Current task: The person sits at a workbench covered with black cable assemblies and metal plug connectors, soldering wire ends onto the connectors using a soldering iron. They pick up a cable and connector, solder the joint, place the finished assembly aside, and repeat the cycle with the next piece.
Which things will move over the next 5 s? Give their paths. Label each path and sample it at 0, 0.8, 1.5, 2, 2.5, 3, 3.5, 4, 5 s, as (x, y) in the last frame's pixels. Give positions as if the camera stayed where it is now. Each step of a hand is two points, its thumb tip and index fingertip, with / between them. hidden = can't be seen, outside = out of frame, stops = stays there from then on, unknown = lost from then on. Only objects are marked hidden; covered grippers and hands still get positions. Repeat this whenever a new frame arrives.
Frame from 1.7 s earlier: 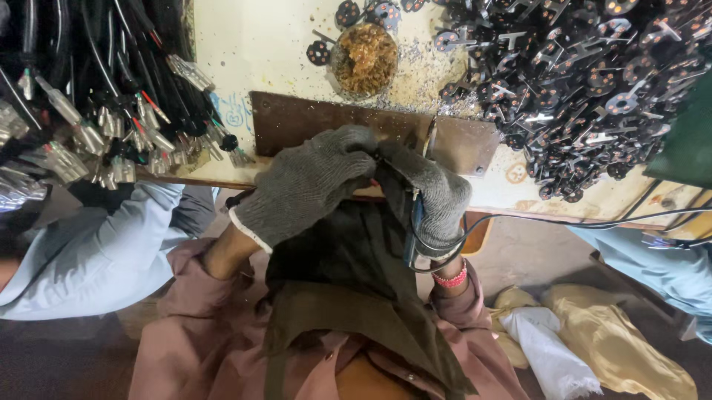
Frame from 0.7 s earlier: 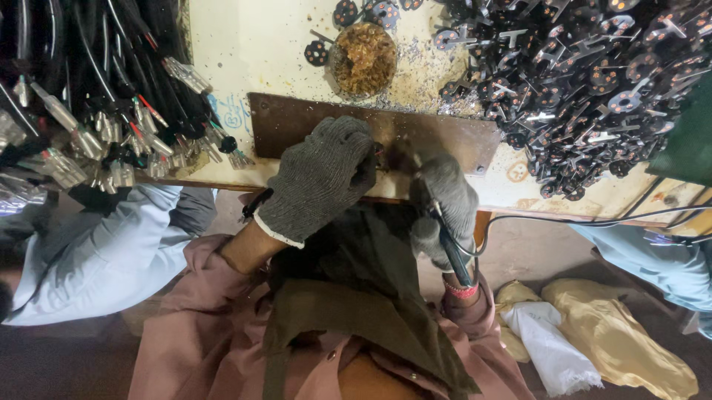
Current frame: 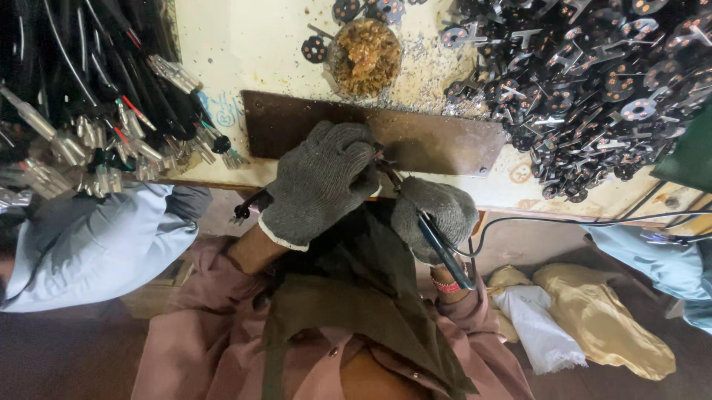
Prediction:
soldering iron: (425, 224) (418, 227) (417, 223) (419, 230) (418, 230) (407, 223) (407, 226) (413, 225) (486, 271)
black cable with coloured wires: (306, 180) (300, 181) (297, 178) (297, 184) (298, 185) (296, 178) (296, 183) (299, 175) (268, 190)
round black connector plate: (377, 152) (373, 152) (373, 149) (372, 156) (373, 155) (371, 147) (370, 153) (375, 147) (333, 159)
left hand: (371, 179)/(371, 155) (367, 174)/(363, 157) (366, 177)/(362, 150) (365, 175)/(360, 154) (363, 174)/(359, 157) (368, 173)/(360, 153) (370, 185)/(360, 158) (370, 170)/(363, 153) (334, 167)/(325, 158)
right hand: (400, 200)/(409, 188) (395, 209)/(404, 194) (394, 207)/(402, 191) (395, 203)/(398, 196) (393, 207)/(402, 195) (388, 197)/(389, 192) (387, 199)/(393, 195) (392, 195)/(398, 190) (444, 216)/(450, 194)

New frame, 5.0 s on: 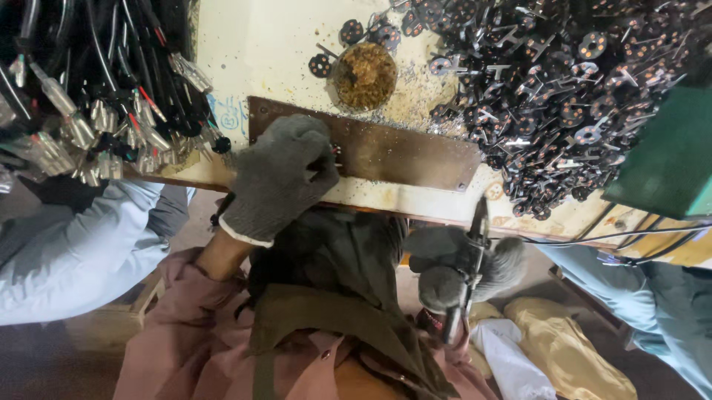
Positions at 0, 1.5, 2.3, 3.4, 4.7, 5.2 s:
soldering iron: (469, 267) (411, 210) (438, 222) (455, 235) (399, 209) (397, 212)
black cable with coloured wires: (273, 180) (273, 185) (326, 206) (308, 192) (306, 193) (297, 194)
round black connector plate: (335, 154) (336, 156) (380, 193) hidden hidden hidden
left hand: (335, 163)/(329, 153) (327, 153)/(324, 157) (379, 218)/(381, 164) (362, 164)/(364, 150) (351, 177)/(351, 162) (352, 184)/(354, 169)
right hand: (431, 216)/(436, 197) (407, 188)/(409, 176) (401, 195)/(431, 186) (411, 210)/(434, 205) (391, 181)/(388, 168) (379, 189)/(386, 174)

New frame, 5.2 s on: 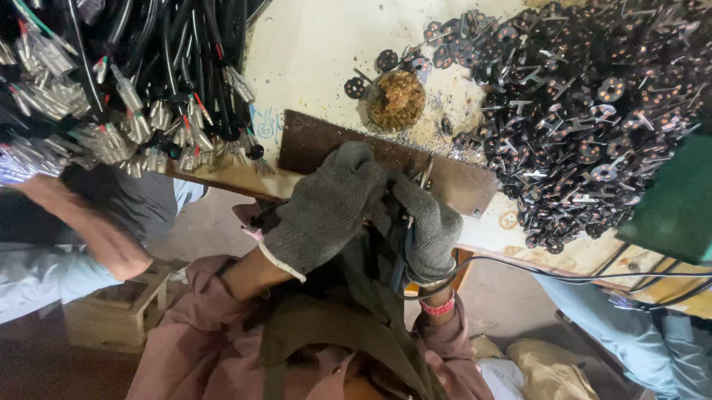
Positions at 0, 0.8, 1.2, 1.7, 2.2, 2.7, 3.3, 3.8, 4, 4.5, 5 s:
soldering iron: (411, 228) (413, 224) (434, 228) (436, 228) (438, 237) (438, 238) (435, 237) (434, 249) (440, 242) (448, 253) (416, 235)
black cable with coloured wires: (317, 200) (321, 209) (324, 213) (324, 214) (326, 225) (324, 228) (327, 227) (329, 224) (335, 226) (338, 215) (340, 216)
left hand: (371, 196)/(374, 181) (367, 194)/(368, 179) (369, 204)/(368, 193) (372, 210)/(372, 197) (370, 215)/(378, 217) (370, 223)/(372, 212) (371, 216)/(373, 221) (376, 221)/(378, 222) (377, 216)/(373, 213) (390, 220)/(387, 209) (387, 212)/(381, 203)
right hand: (395, 204)/(404, 190) (375, 200)/(399, 182) (390, 213)/(426, 196) (393, 211)/(432, 193) (390, 217)/(428, 197) (391, 223)/(434, 203) (390, 223)/(412, 207) (401, 235)/(436, 219) (397, 228)/(429, 209) (406, 222)/(442, 209) (388, 208)/(412, 190)

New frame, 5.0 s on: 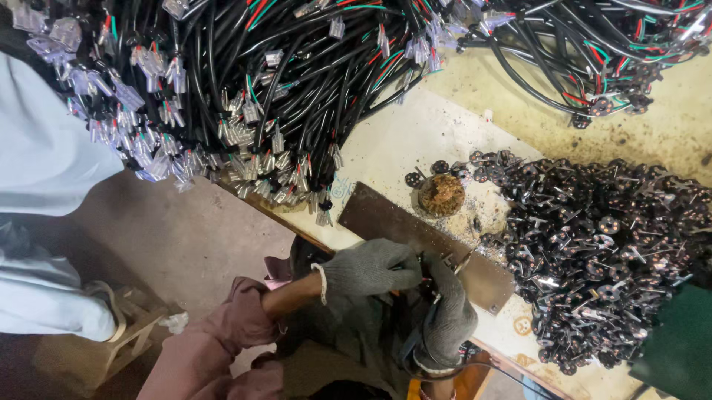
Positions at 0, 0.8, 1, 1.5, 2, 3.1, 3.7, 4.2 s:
soldering iron: (436, 306) (440, 303) (439, 304) (453, 328) (435, 319) (437, 320) (440, 309) (442, 316)
black cable with coloured wires: (373, 272) (365, 259) (366, 258) (366, 253) (369, 252) (370, 252) (374, 245) (373, 243)
round black connector plate: hidden hidden hidden (422, 256) (423, 253) (424, 247) (426, 241) (427, 241)
left hand: (414, 279)/(409, 274) (415, 261)/(411, 254) (414, 261)/(411, 252) (415, 261)/(409, 254) (416, 262)/(413, 249) (421, 260)/(417, 249) (422, 250)/(415, 243) (424, 248)/(414, 243)
right hand: (415, 277)/(440, 263) (440, 280)/(441, 266) (446, 281)/(438, 269) (426, 298)/(443, 285) (418, 301)/(431, 287) (422, 300)/(433, 289) (422, 291)/(435, 278) (420, 300)/(434, 283)

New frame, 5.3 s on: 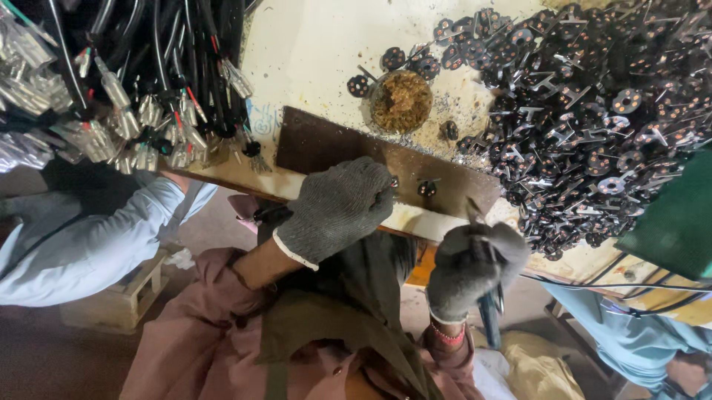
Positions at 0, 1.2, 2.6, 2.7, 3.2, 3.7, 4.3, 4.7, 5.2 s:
soldering iron: (486, 270) (491, 338) (509, 316) (463, 287) (436, 232) (487, 262) (479, 269) (471, 264) (463, 264)
black cable with coloured wires: (325, 200) (318, 219) (348, 218) (349, 216) (351, 210) (338, 231) hidden hidden hidden
round black connector plate: (393, 182) (387, 205) (415, 206) (417, 205) hidden hidden hidden hidden hidden
left hand: (387, 192)/(379, 188) (381, 211)/(375, 207) (406, 213)/(404, 207) (406, 213)/(405, 206) (412, 223)/(411, 194) (361, 241)/(371, 216) (299, 192)/(294, 163) (377, 264)/(390, 240) (147, 254)/(145, 245)
right hand: (487, 256)/(470, 245) (453, 272)/(490, 265) (504, 253)/(499, 268) (458, 237)/(474, 236) (423, 203)/(444, 199) (454, 216)/(483, 219) (481, 232)/(479, 226) (465, 218)/(453, 224) (458, 224)/(439, 230)

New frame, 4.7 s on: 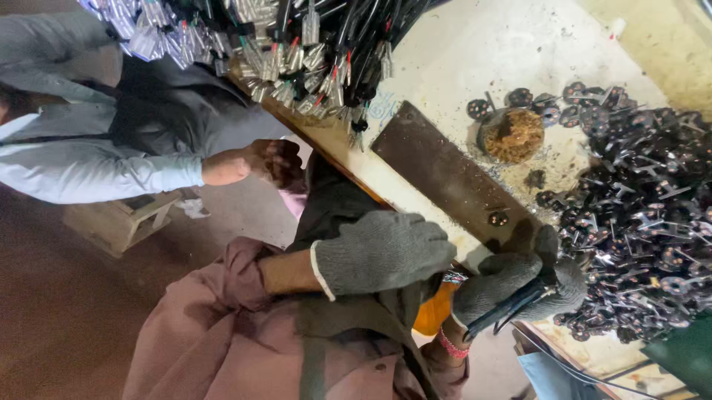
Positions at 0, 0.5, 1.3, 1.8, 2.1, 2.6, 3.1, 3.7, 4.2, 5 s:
soldering iron: (521, 300) (513, 297) (504, 300) (501, 296) (520, 292) (502, 296) (505, 299) (491, 316) (480, 311) (471, 290)
black cable with coloured wires: hidden hidden hidden hidden hidden hidden outside (314, 18) (393, 219) (391, 224)
left hand: (432, 267)/(451, 250) (225, 178)/(228, 169) (221, 163)/(227, 145) (394, 355)/(487, 274) (441, 396)/(491, 326) (280, 229)/(270, 187) outside (320, 69)/(357, 69) (427, 242)/(430, 231) (425, 247)/(436, 229)
right hand: (535, 255)/(512, 259) (525, 258)/(495, 260) (514, 260)/(486, 257) (526, 270)/(518, 263) (523, 256)/(533, 253) (514, 255)/(538, 256) (519, 254)/(539, 253) (508, 271)/(520, 269) (490, 280)/(489, 272) (437, 249)/(475, 253)

